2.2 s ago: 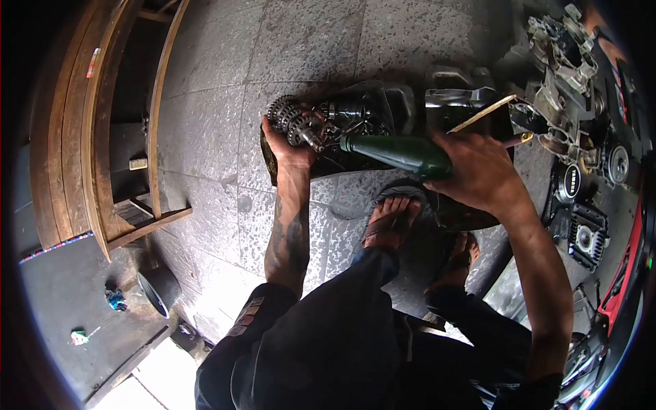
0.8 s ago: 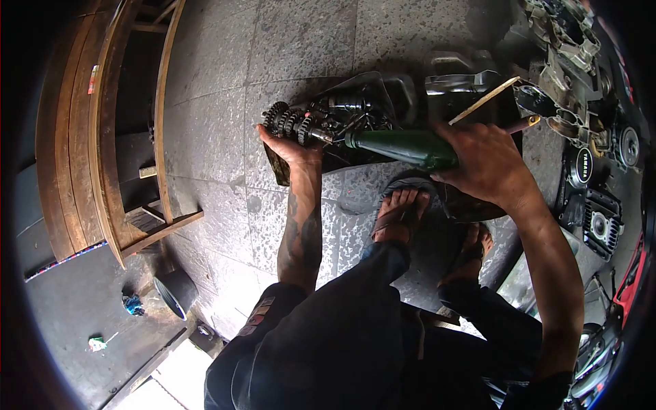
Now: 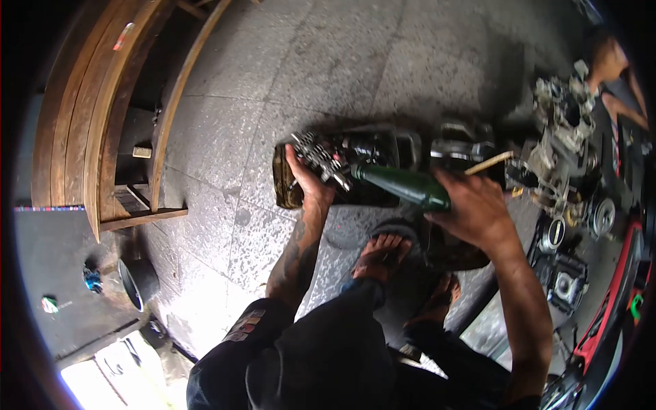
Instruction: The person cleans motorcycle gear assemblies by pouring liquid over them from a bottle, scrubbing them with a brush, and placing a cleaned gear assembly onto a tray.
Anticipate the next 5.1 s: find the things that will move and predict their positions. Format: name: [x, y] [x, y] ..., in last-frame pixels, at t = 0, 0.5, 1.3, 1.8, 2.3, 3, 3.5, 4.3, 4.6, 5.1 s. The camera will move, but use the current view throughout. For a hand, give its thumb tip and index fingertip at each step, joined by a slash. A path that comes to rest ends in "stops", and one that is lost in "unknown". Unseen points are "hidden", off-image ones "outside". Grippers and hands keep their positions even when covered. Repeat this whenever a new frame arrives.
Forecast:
green plastic bottle: [404, 184] [398, 151] [395, 136] [406, 175] [390, 177] [426, 182] [426, 184] [424, 181] [420, 179] [404, 178]
steel gear shaft assembly: [321, 159] [334, 160] [329, 157] [321, 163] [320, 169] [328, 166] [328, 183] [325, 181] [323, 180] [325, 173]
left hand: [286, 146]/[317, 139] [302, 142]/[333, 139] [297, 156]/[323, 138] [300, 176]/[304, 165] [297, 173]/[300, 165] [329, 135]/[344, 156] [349, 165]/[357, 176] [344, 163]/[354, 175] [341, 162]/[350, 175] [323, 141]/[343, 162]
right hand: [435, 215]/[439, 169] [436, 180]/[431, 127] [443, 155]/[421, 102] [441, 208]/[433, 160] [424, 209]/[411, 150] [453, 211]/[455, 168] [453, 211]/[458, 179] [451, 207]/[452, 172] [448, 207]/[449, 174] [432, 200]/[434, 163]

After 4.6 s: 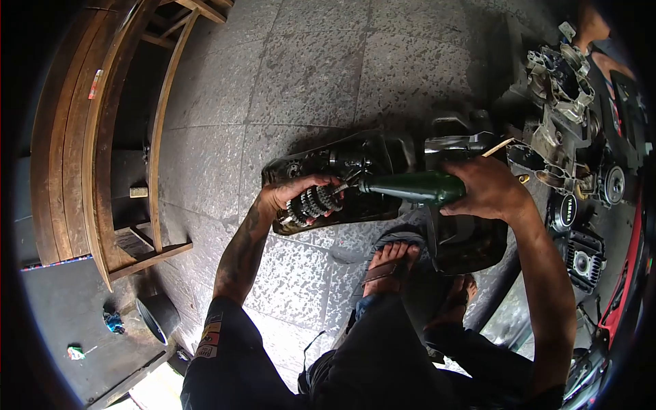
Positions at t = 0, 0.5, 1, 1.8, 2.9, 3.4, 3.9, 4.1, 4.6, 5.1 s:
green plastic bottle: [415, 188] [395, 192] [393, 193] [387, 185] [377, 158] [402, 196] [388, 78] [369, 75] [382, 97] [388, 99]
steel gear shaft assembly: [314, 202] [315, 194] [297, 185] [305, 182] [307, 189] [306, 180] [312, 183] [317, 186] [324, 189] [320, 183]
left hand: [329, 181]/[342, 191] [307, 162]/[332, 179] [263, 175]/[289, 161] [271, 181]/[292, 161] [273, 182]/[311, 150] [272, 167]/[301, 157] [275, 164]/[310, 163] [282, 165]/[310, 164] [297, 160]/[323, 166] [304, 142]/[322, 163]
right hand: [449, 214]/[447, 177] [430, 212]/[427, 170] [431, 214]/[424, 169] [430, 205]/[420, 159] [427, 184]/[411, 125] [443, 219]/[432, 169] [385, 125]/[405, 79] [375, 106]/[390, 74] [380, 121]/[403, 82] [536, 253]/[542, 201]

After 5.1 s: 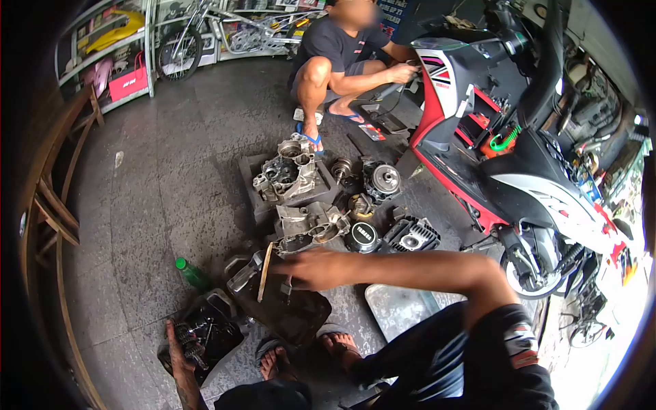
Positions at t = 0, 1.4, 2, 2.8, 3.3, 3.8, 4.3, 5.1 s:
steel gear shaft assembly: [191, 343] [168, 347] [340, 259] [401, 281] stops
left hand: [166, 322]/[184, 331] [158, 325]/[175, 332] [384, 242]/[370, 245] [422, 286]/[413, 269] [422, 288]/[414, 270] [415, 288]/[423, 269] [419, 284]/[426, 265] [423, 277]/[424, 265]
right hand: [299, 287]/[272, 266] [438, 343]/[446, 339] [451, 342]/[454, 342] [456, 354]/[464, 352] stops

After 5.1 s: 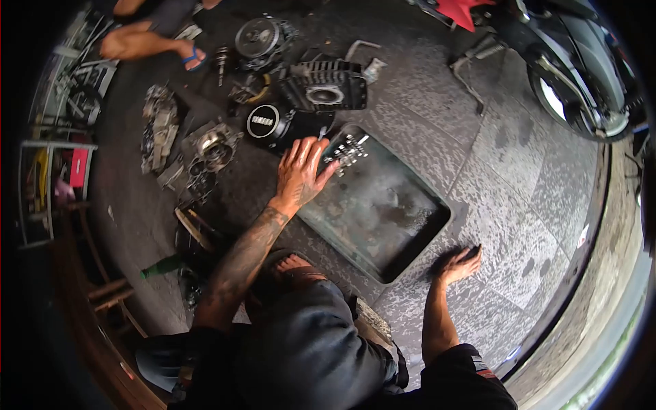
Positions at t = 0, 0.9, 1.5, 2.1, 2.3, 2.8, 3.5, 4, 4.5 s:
steel gear shaft assembly: hidden [198, 313] [198, 313] [198, 313] [198, 313] [198, 313] [197, 310] [191, 324] [186, 327]
left hand: [334, 163]/[327, 142] [203, 348]/[205, 352] [246, 325]/[250, 329] [220, 343]/[222, 342] [199, 355]/[199, 352] [203, 312]/[192, 313] [203, 314]/[195, 310] [187, 325]/[187, 317] [172, 325]/[183, 319]
right hand: [469, 247]/[481, 247] [353, 253]/[357, 244] [336, 258]/[341, 252] [347, 293]/[351, 285] [323, 305]/[327, 298] [253, 278]/[249, 273] [236, 294]/[232, 285] stops

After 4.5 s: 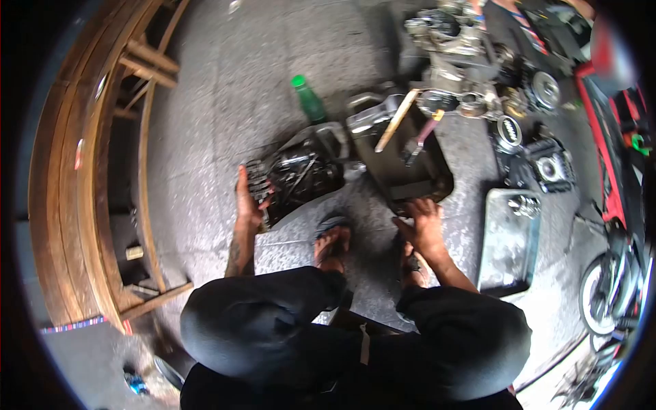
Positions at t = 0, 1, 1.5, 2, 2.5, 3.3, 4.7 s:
steel gear shaft assembly: [257, 184] [393, 147] [381, 146] [393, 156] stops
paintbrush with maroon handle: [422, 136] [426, 143] [417, 156] [446, 149] [443, 156] [443, 145] [423, 170]
left hand: [239, 166]/[261, 173] [379, 118]/[404, 128] [361, 119]/[391, 126] [379, 129]/[397, 140] [377, 133]/[397, 141] [382, 134]/[402, 148] [384, 130]/[401, 143]
right hand: [397, 221]/[406, 207] [438, 147]/[440, 135] [409, 155]/[413, 149] [436, 147]/[439, 146] [440, 156]/[440, 156] [438, 143]/[440, 142] [431, 172]/[437, 162]

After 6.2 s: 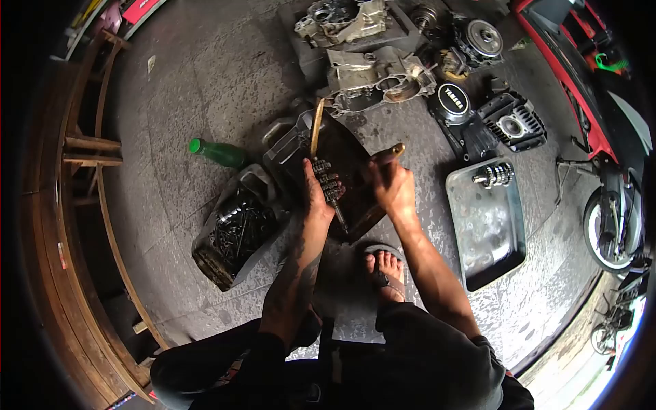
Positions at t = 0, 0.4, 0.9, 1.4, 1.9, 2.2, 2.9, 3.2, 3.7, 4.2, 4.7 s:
paintbrush with maroon handle: [381, 159] [371, 161] [351, 171] [363, 169] [359, 173] [361, 172] [368, 172] [363, 171] [357, 167] [362, 166] [365, 167]
left hand: [302, 157]/[327, 163] [295, 163]/[322, 164] [303, 163]/[332, 170] [310, 169]/[331, 169] [304, 163]/[332, 170] [303, 163]/[332, 169] [299, 165]/[324, 158] [300, 164]/[328, 160] [299, 165]/[324, 166] [298, 162]/[324, 163] [290, 164]/[318, 159]
right hand: [373, 163]/[378, 163] [358, 165]/[361, 163] [348, 176]/[341, 170] [360, 175]/[355, 168] [356, 177]/[350, 170] [354, 174]/[350, 169] [359, 177]/[359, 174] [357, 176]/[357, 172] [351, 169]/[356, 166] [361, 165]/[359, 160] [358, 176]/[361, 173]

